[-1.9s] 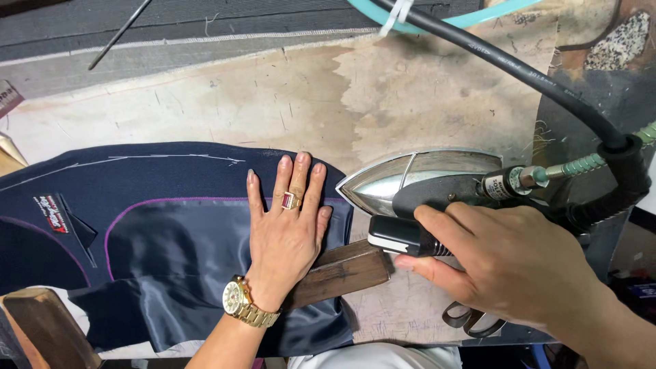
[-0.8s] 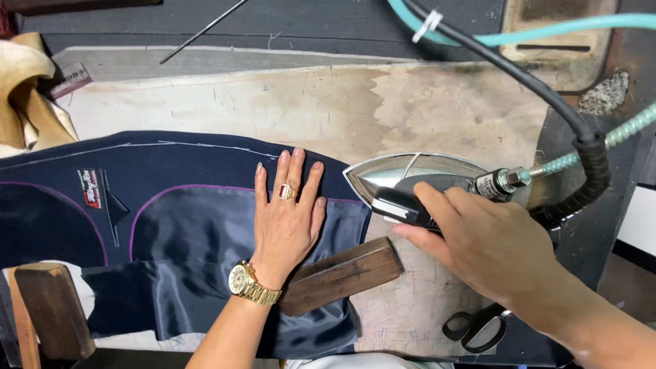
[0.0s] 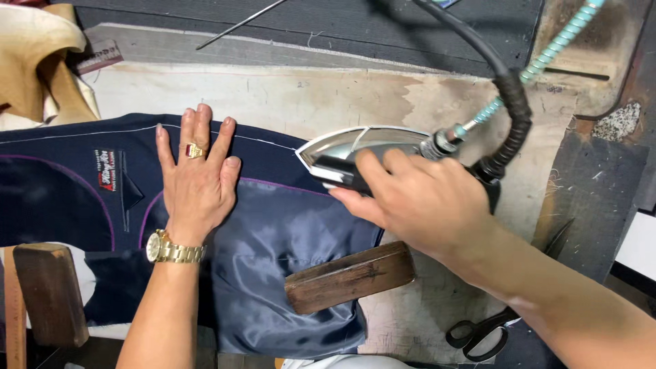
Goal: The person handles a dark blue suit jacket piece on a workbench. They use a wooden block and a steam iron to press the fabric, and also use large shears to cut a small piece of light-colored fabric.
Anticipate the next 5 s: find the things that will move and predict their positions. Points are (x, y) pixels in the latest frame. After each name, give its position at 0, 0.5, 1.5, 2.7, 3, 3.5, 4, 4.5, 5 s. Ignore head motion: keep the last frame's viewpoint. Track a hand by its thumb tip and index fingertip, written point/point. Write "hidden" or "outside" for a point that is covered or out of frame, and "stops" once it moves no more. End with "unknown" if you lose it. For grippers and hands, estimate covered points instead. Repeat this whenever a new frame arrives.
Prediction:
steam iron: (379, 164) (425, 186) (417, 196) (431, 185) (407, 175) (337, 147) (352, 155) (350, 156) (344, 150)
dark blue suit jacket piece: (200, 231) (199, 225) (197, 220) (196, 220) (195, 221) (198, 223) (196, 220) stops
wide wooden block: (50, 294) (50, 294) (50, 294) (50, 294) (50, 294) (50, 294) (50, 294) (45, 277) (152, 247)
left hand: (235, 161)/(231, 118) (230, 145)/(224, 118) (298, 139)/(293, 137) (301, 173)/(309, 148) (301, 175)/(308, 150) (203, 155)/(196, 116) (181, 161)/(171, 133) (77, 279)/(26, 271) (105, 229)/(134, 213)
right hand: (333, 202)/(384, 174) (410, 229)/(424, 196) (314, 151)/(316, 142) (433, 239)/(434, 188) (378, 207)/(432, 198) (290, 176)/(335, 134) (314, 172)/(365, 158) (313, 174)/(366, 155) (293, 161)/(348, 155)

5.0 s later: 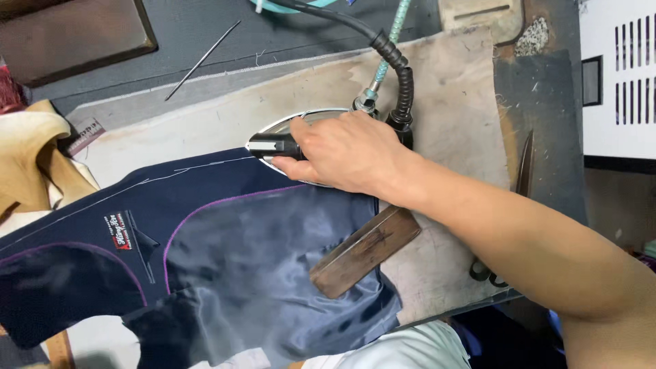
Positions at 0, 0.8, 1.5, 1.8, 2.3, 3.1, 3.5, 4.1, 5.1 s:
steam iron: (313, 141) (474, 156) (479, 131) (481, 118) (484, 100) (479, 111) (478, 106) outside (490, 8)
narrow wooden block: (365, 250) (365, 250) (374, 244) (341, 140) (340, 152) (342, 156) (349, 153) (356, 150) (348, 151)
wide wooden block: (180, 289) (358, 155) (365, 172) stops
left hand: (129, 297)/(151, 275) (361, 186)/(373, 156) (386, 268)/(389, 236) (339, 174)/(363, 134) (340, 185)/(350, 129) (331, 180)/(352, 130) (339, 184)/(356, 130) (339, 181)/(353, 126) (335, 185)/(347, 128)
right hand: (273, 163)/(317, 144) (488, 126)/(515, 145) unknown

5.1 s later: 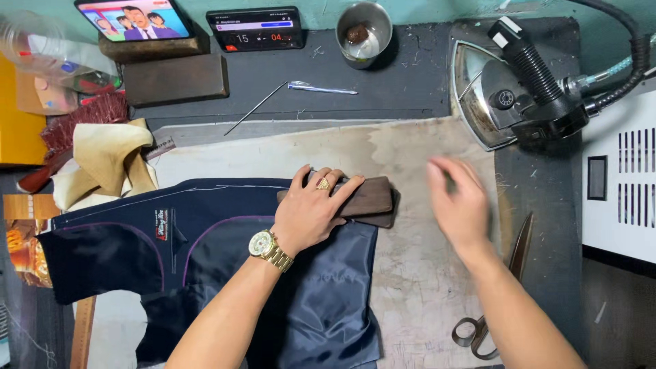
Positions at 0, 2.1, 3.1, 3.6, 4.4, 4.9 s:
dark blue suit jacket piece: (226, 266) (142, 279) (266, 251) (271, 257) (284, 300) (262, 305)
narrow wooden block: (348, 197) (304, 116) stops
right hand: (424, 170)/(425, 164) (456, 334)/(476, 317) (411, 307)/(418, 292) (428, 365)/(430, 346) (393, 275)/(393, 255) (421, 304)/(418, 294)

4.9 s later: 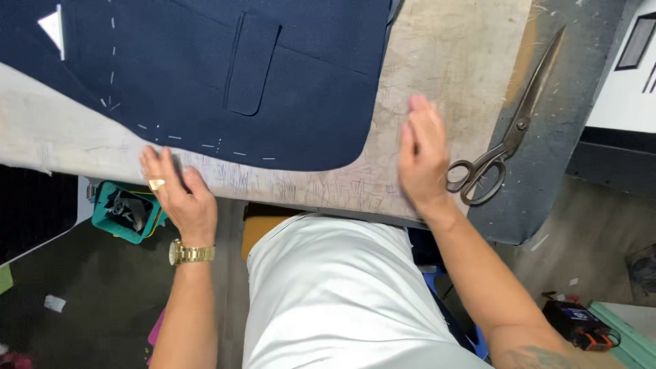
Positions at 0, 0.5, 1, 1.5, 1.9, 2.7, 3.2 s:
dark blue suit jacket piece: (195, 72) (195, 72) (180, 29) (202, 27) (203, 34) (219, 41) (240, 56)
left hand: (193, 167)/(177, 148) (163, 158)/(151, 134) (35, 85)/outside (75, 79)/(41, 47) (45, 89)/(3, 53) outside (6, 83)/outside
right hand: (394, 129)/(394, 119) (353, 220)/(347, 208) (341, 157)/(372, 144) (303, 155)/(321, 146) (349, 167)/(367, 157) (333, 153)/(364, 144) (366, 172)/(381, 161)

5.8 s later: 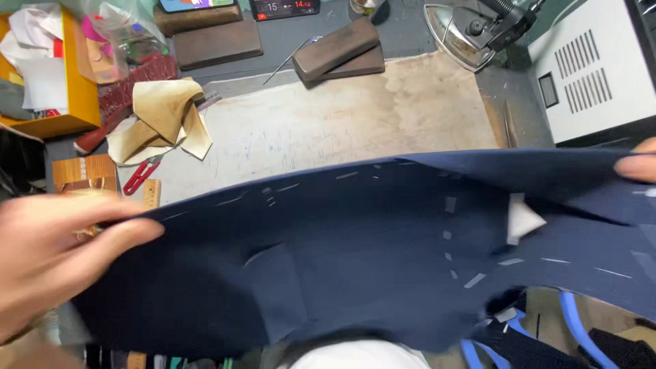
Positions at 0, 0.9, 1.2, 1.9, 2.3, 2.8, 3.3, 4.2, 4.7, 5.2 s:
dark blue suit jacket piece: (348, 251) (343, 180) (344, 167) (338, 165) (342, 162) (345, 164) (345, 165) (346, 170) (348, 168) (340, 168)
left hand: (152, 230)/(156, 220) (233, 111)/(228, 116) (201, 133)/(199, 134) (289, 210)/(286, 193) (305, 233)/(307, 214) (349, 222)/(357, 200) (366, 254)/(363, 230) (359, 249)/(359, 229) (361, 231)/(371, 213) (362, 252)/(363, 231)
right hand: (616, 165)/(617, 178) (448, 113)/(449, 109) (438, 123)/(441, 121) (375, 230)/(370, 221) (381, 201)/(379, 195) (383, 209)/(379, 200) (389, 229)/(385, 222) (379, 250)/(379, 242) (395, 212)/(393, 204) (384, 246)/(382, 238)

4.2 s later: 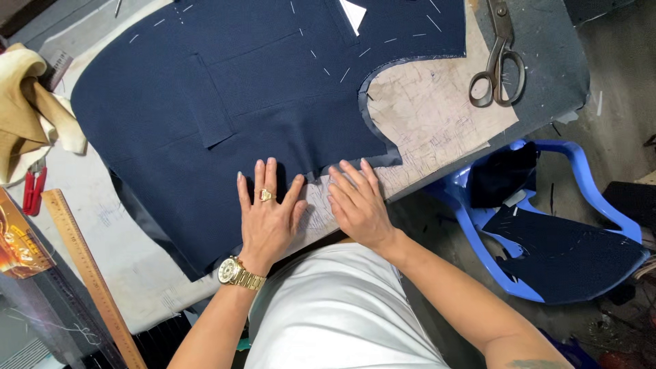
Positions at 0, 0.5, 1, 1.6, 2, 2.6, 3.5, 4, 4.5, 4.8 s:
dark blue suit jacket piece: (256, 108) (257, 105) (250, 108) (253, 105) (255, 105) (241, 108) (134, 97) stops
small white fabric piece: hidden hidden hidden hidden hidden hidden hidden hidden outside (34, 146)
left hand: (307, 202)/(302, 177) (306, 177)/(307, 154) (312, 203)/(307, 178) (275, 175)/(275, 157) (281, 208)/(279, 186) (195, 245)/(200, 234) outside outside outside (2, 163)/(37, 147)
right hand: (328, 197)/(326, 187) (335, 146)/(329, 137) (334, 189)/(330, 182) (323, 172)/(313, 166) (326, 204)/(320, 196) (252, 218)/(245, 207) (296, 218)/(292, 217) (341, 197)/(343, 199) outside (48, 150)/(66, 135)

